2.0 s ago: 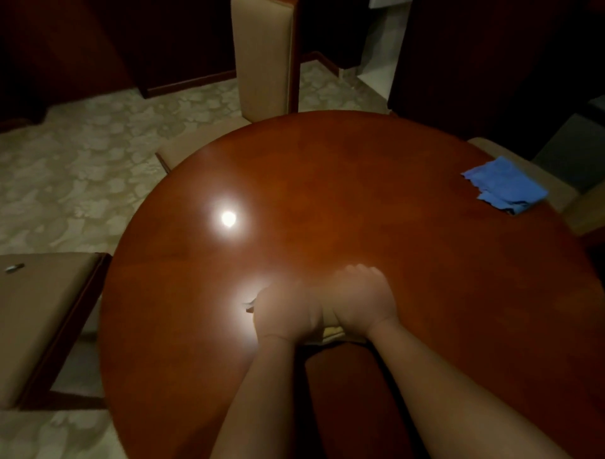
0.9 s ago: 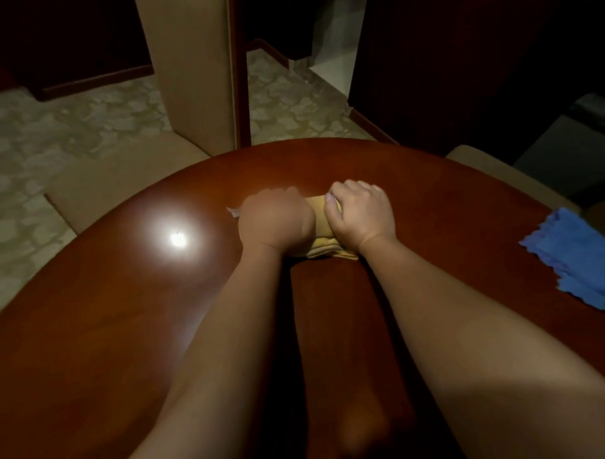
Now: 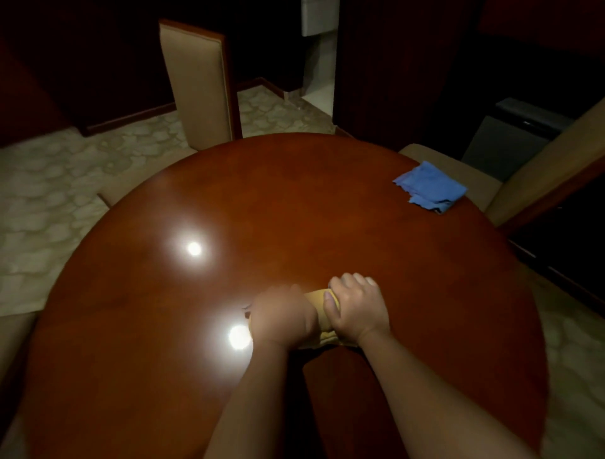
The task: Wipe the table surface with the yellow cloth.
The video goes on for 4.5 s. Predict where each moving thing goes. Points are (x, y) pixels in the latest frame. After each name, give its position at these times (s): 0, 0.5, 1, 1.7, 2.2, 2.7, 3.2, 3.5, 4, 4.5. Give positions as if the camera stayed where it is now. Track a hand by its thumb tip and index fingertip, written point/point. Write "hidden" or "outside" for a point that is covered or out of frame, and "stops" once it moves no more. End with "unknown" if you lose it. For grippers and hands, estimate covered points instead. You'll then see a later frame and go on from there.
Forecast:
yellow cloth: (318, 319) (323, 309) (322, 220) (355, 234) (413, 348) (420, 308) (417, 227) (419, 217) (441, 291) (302, 404)
left hand: (304, 303)/(292, 312) (308, 294)/(298, 302) (310, 203)/(303, 211) (346, 215)/(333, 223) (404, 324)/(384, 332) (407, 288)/(393, 294) (409, 207)/(398, 215) (413, 196)/(400, 205) (436, 264)/(419, 271) (286, 378)/(273, 387)
right hand: (327, 291)/(337, 297) (331, 281)/(342, 286) (331, 198)/(338, 208) (366, 211)/(373, 222) (428, 319)/(436, 329) (431, 284)/(438, 291) (431, 206)/(435, 216) (432, 196)/(437, 209) (459, 268)/(463, 283) (315, 375)/(328, 382)

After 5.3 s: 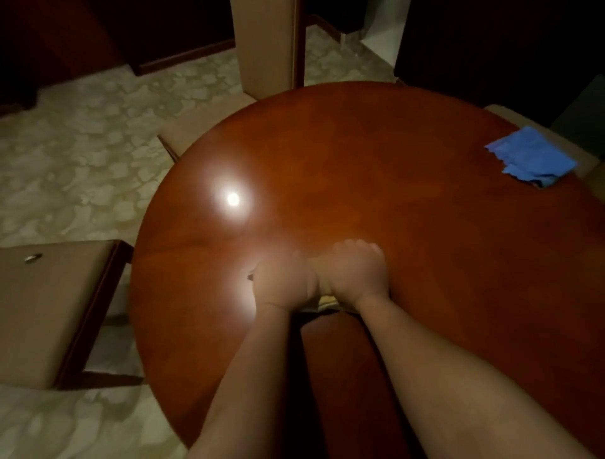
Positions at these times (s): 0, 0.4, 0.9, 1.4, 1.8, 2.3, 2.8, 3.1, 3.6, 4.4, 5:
yellow cloth: (320, 287) (367, 380) (503, 458) (397, 414) (281, 404) (263, 352) (509, 415) (534, 442) outside (248, 346) (221, 332)
left hand: (304, 268)/(292, 276) (351, 361)/(334, 370) (497, 426)/(464, 423) (386, 386)/(365, 390) (264, 381)/(252, 391) (241, 336)/(230, 349) (503, 368)/(474, 371) (549, 392)/(511, 404) (395, 435)/(363, 395) (234, 318)/(224, 327) (200, 313)/(192, 327)
right hand: (330, 257)/(341, 266) (378, 350)/(386, 346) (524, 433)/(530, 439) (413, 384)/(426, 392) (287, 370)/(302, 369) (260, 323)/(280, 320) (513, 362)/(531, 388) (559, 395)/(554, 407) (398, 426)/(409, 438) (259, 314)/(274, 318) (223, 301)/(242, 303)

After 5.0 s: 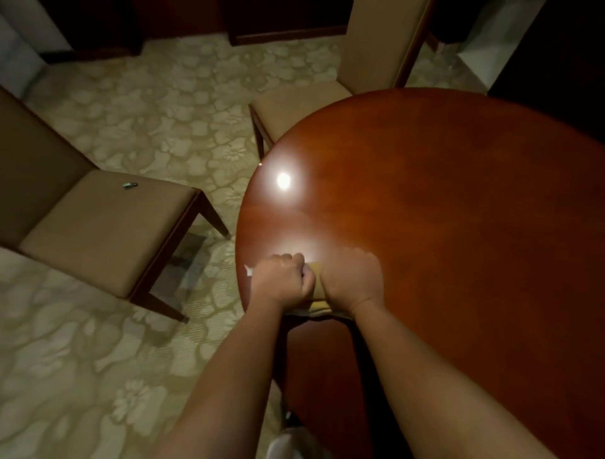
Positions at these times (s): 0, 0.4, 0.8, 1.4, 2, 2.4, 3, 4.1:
yellow cloth: (316, 290) (297, 310) (290, 235) (300, 197) (315, 159) (324, 141) (346, 124) (386, 106)
left hand: (304, 267)/(291, 278) (285, 289)/(275, 298) (280, 217)/(272, 224) (295, 176)/(286, 183) (313, 139)/(304, 146) (322, 123)/(313, 129) (350, 106)/(343, 111) (395, 91)/(386, 97)
right hand: (325, 263)/(337, 270) (305, 281)/(317, 285) (301, 213)/(311, 222) (316, 177)/(323, 188) (332, 143)/(337, 156) (342, 126)/(347, 139) (366, 115)/(368, 128) (408, 101)/(406, 114)

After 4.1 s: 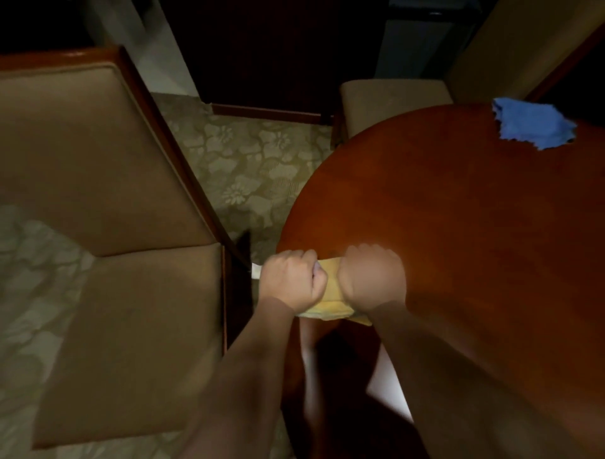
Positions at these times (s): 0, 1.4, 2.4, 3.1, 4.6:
yellow cloth: (330, 289) (344, 221) (384, 149) (409, 129) (449, 90)
left hand: (315, 265)/(305, 276) (340, 198)/(330, 205) (388, 128)/(376, 136) (416, 108)/(402, 115) (470, 72)/(458, 80)
right hand: (346, 258)/(354, 267) (369, 202)/(373, 219) (411, 134)/(412, 152) (436, 118)/(435, 134) (477, 74)/(471, 91)

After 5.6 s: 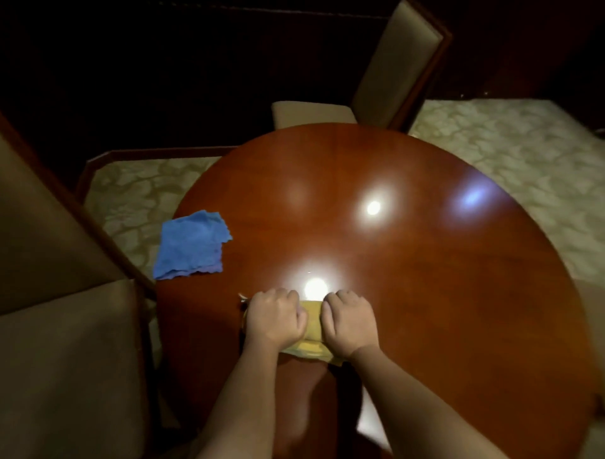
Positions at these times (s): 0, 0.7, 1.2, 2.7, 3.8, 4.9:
yellow cloth: (311, 329) (318, 252) (320, 326) (338, 278) (379, 316) (386, 345)
left hand: (299, 305)/(288, 316) (307, 230)/(298, 239) (309, 303)/(298, 313) (328, 260)/(317, 264) (370, 291)/(359, 296) (380, 321)/(368, 326)
right hand: (326, 302)/(331, 315) (332, 230)/(337, 240) (337, 301)/(344, 310) (352, 256)/(359, 265) (396, 293)/(401, 303) (400, 322)/(408, 331)

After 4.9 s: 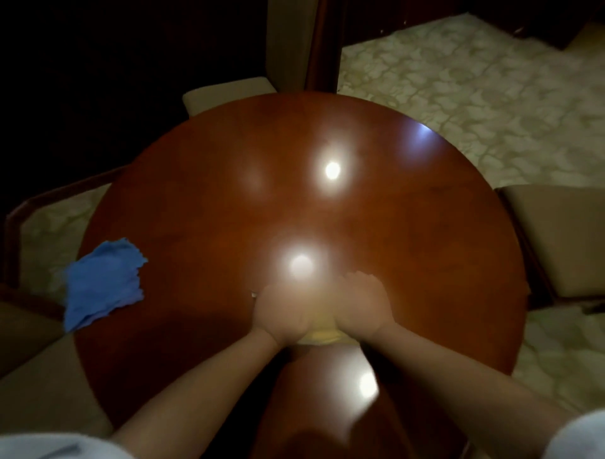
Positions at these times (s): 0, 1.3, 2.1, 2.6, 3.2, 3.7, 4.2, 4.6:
yellow cloth: (321, 317) (318, 198) (314, 272) (298, 396) (302, 380) (315, 260) (302, 345) (283, 431)
left hand: (309, 297)/(300, 305) (306, 180)/(299, 190) (302, 252)/(292, 264) (291, 367)/(278, 368) (290, 356)/(279, 361) (304, 241)/(294, 249) (292, 322)/(280, 331) (273, 403)/(261, 411)
right hand: (330, 290)/(342, 295) (321, 186)/(334, 183) (320, 258)/(336, 258) (306, 380)/(329, 373) (309, 361)/(329, 353) (322, 245)/(336, 243) (312, 328)/(330, 325) (295, 412)/(318, 407)

